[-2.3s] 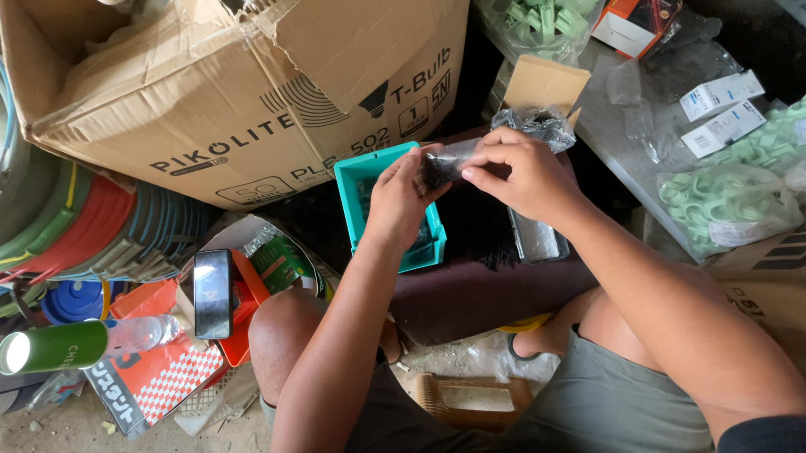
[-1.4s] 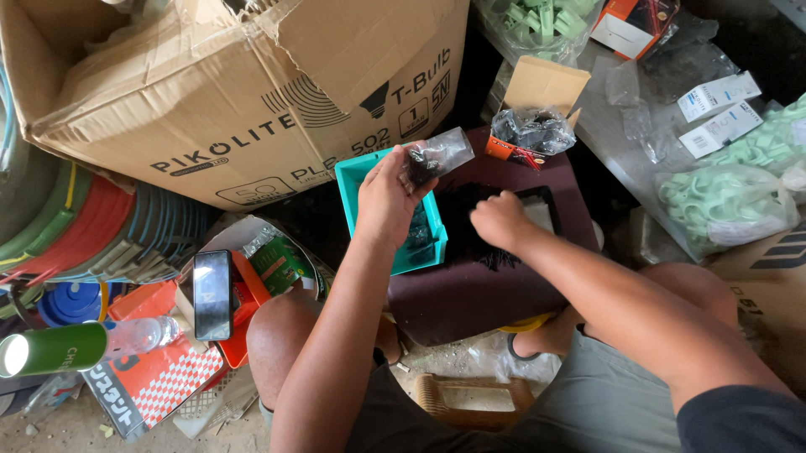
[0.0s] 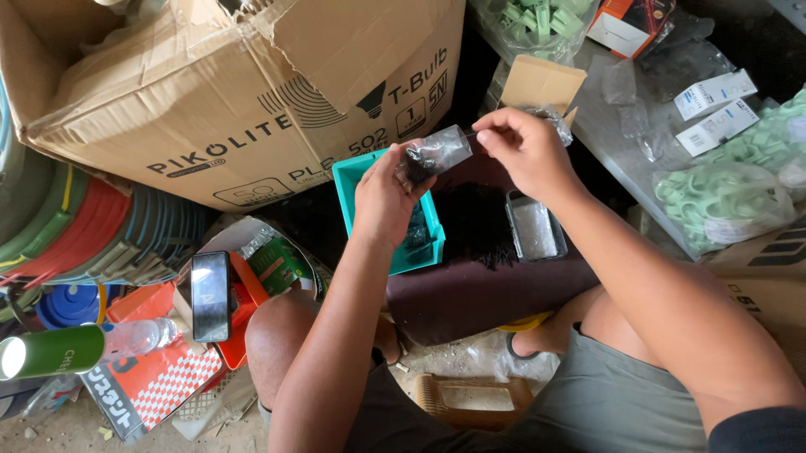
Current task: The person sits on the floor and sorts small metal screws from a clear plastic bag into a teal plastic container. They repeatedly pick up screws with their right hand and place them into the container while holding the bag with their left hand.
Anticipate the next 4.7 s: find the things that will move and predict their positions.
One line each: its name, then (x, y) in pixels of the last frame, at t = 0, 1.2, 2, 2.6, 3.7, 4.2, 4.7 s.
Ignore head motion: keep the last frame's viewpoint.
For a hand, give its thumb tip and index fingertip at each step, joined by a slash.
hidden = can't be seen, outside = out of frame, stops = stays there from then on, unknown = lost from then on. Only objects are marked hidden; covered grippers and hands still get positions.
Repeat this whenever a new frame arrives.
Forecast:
small clear plastic bag of black screws: (436, 154) (442, 162) (430, 152) (424, 144) (452, 156) (444, 188) (427, 196)
left hand: (395, 147)/(416, 142) (410, 150)/(432, 144) (392, 145)/(413, 141) (399, 146)/(406, 136) (447, 162)/(451, 150) (437, 176)/(439, 171) (417, 188)/(420, 184)
right hand: (483, 136)/(479, 129) (449, 166)/(437, 150) (473, 183)/(474, 185) (445, 214)/(446, 203) (464, 149)/(463, 148) (454, 169)/(446, 160) (436, 215)/(428, 182)

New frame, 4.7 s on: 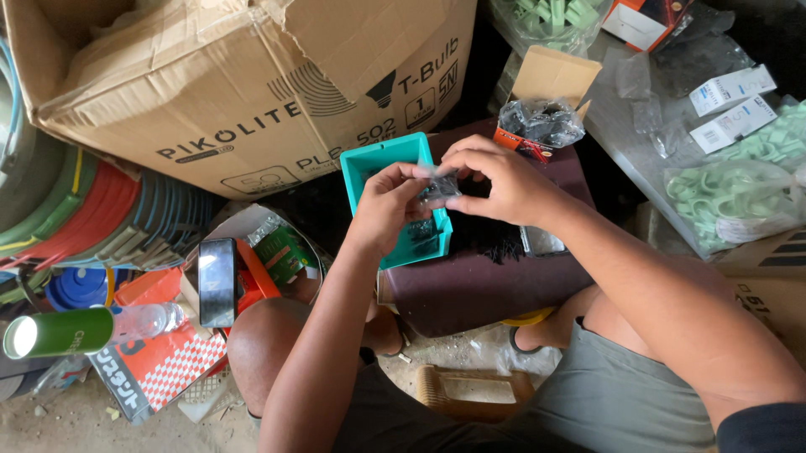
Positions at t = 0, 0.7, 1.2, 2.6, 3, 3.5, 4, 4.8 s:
small clear plastic bag of black screws: (438, 186) (418, 153) (379, 202) hidden hidden hidden hidden hidden
small clear plastic bag: hidden hidden hidden hidden hidden (522, 181) (468, 170) (463, 193)
left hand: (429, 178)/(432, 174) (407, 155)/(398, 154) (354, 134)/(359, 133) (435, 135)/(438, 138) (458, 145)/(458, 141) (456, 158)/(453, 151) (459, 174)/(459, 169) (472, 191)/(462, 189)
right hand: (447, 205)/(440, 172) (419, 154)/(417, 146) (385, 209)/(385, 202) (536, 208)/(530, 194) (526, 211)/(522, 196) (528, 170)/(523, 168) (474, 187)/(477, 160) (472, 172)/(471, 174)

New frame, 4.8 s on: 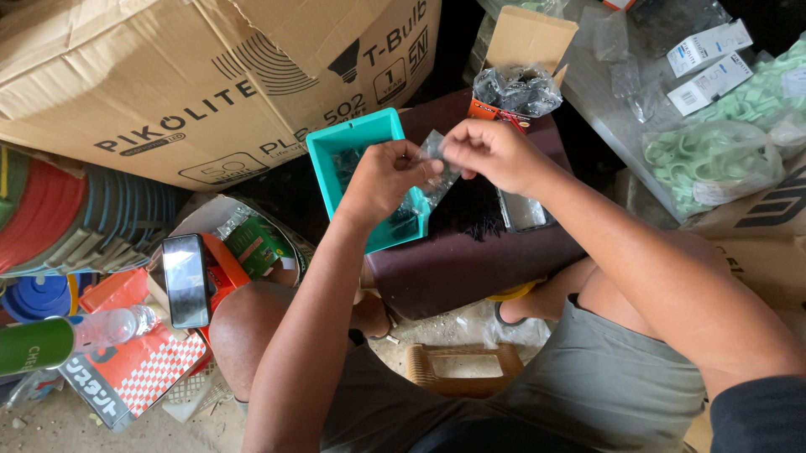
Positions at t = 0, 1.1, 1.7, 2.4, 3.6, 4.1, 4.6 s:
small clear plastic bag: (437, 170) (433, 149) (436, 150) (438, 152) (441, 158) (446, 166) (446, 144)
left hand: (446, 167)/(436, 165) (430, 141)/(436, 157) (430, 144)/(437, 160) (436, 149)/(440, 155) (446, 159)/(438, 158) (442, 160)/(453, 152) (426, 139)/(444, 132)
right hand: (445, 147)/(444, 149) (451, 184)/(454, 183) (453, 184)/(451, 187) (463, 131)/(457, 122) (460, 146)/(460, 134) (465, 140)/(462, 143) (465, 124)/(466, 124)

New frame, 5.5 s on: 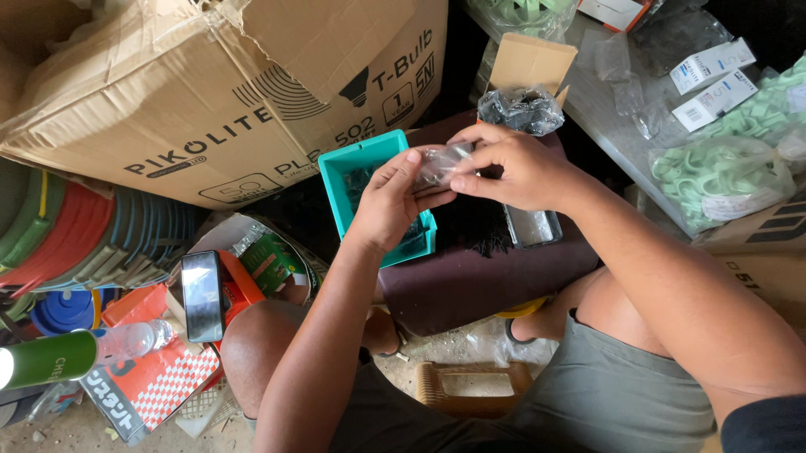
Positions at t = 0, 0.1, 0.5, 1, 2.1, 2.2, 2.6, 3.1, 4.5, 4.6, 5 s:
small clear plastic bag: (441, 165) (443, 169) (437, 166) (438, 164) (420, 150) (420, 149) (416, 150) (415, 149) (428, 161) (427, 162) (426, 154)
left hand: (417, 151)/(441, 147) (417, 150)/(442, 147) (406, 145)/(433, 133) (406, 144)/(432, 139) (381, 135)/(404, 133) (380, 134)/(404, 133) (377, 134)/(401, 133) (375, 134)/(397, 133) (400, 140)/(427, 143) (399, 140)/(425, 141) (397, 138)/(420, 139)
right hand: (453, 185)/(451, 175) (453, 193)/(447, 181) (454, 161)/(431, 152) (445, 191)/(433, 170) (465, 206)/(467, 209) (463, 203)/(471, 212) (463, 206)/(469, 214) (449, 173)/(447, 176) (432, 168)/(415, 159) (442, 177)/(436, 174) (446, 176)/(441, 161)

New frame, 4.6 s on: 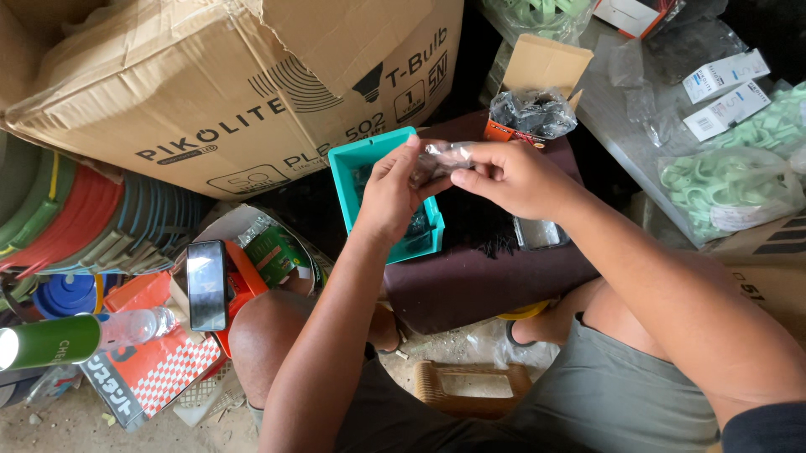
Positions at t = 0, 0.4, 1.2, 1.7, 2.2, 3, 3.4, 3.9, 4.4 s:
small clear plastic bag: (442, 159) (442, 151) (430, 147) (429, 147) (426, 148) (427, 148) (433, 148) (441, 151) (440, 153)
left hand: (416, 135)/(441, 138) (414, 133)/(436, 135) (394, 129)/(419, 133) (392, 129)/(415, 131) (388, 128)/(412, 133) (390, 132)/(407, 138) (397, 131)/(416, 137) (408, 134)/(428, 136) (410, 137)/(429, 141)
right hand: (457, 174)/(450, 172) (461, 174)/(456, 159) (468, 186)/(471, 185) (468, 201)/(480, 211) (457, 192)/(459, 188) (484, 133)/(477, 117) (483, 125)/(478, 122) (487, 139)/(472, 136) (469, 147)/(459, 145)

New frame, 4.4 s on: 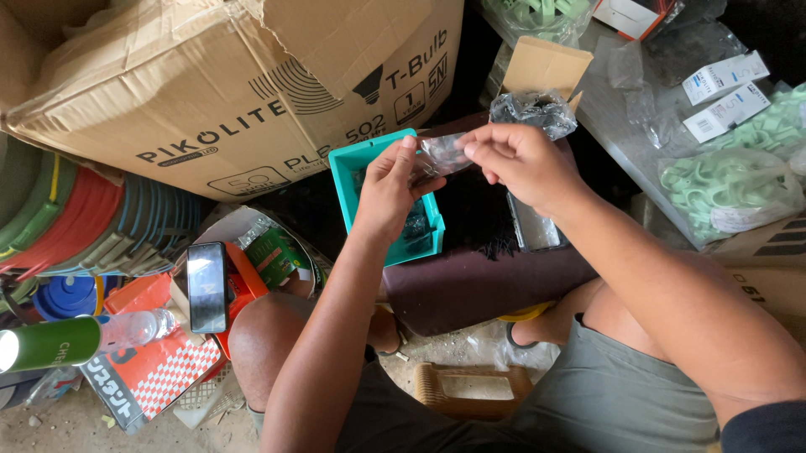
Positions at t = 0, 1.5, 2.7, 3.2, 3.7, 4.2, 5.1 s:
small clear plastic bag: (441, 155) (442, 157) (427, 148) (426, 147) (424, 147) (429, 148) (444, 162)
left hand: (410, 139)/(429, 143) (419, 146)/(434, 140) (393, 131)/(409, 137) (392, 130)/(408, 136) (390, 128)/(408, 132) (393, 131)/(410, 132) (420, 141)/(439, 141)
right hand: (470, 149)/(459, 147) (456, 177)/(457, 168) (459, 212)/(465, 214) (462, 210)/(467, 210) (452, 169)/(452, 169) (494, 123)/(490, 112) (447, 171)/(436, 153)

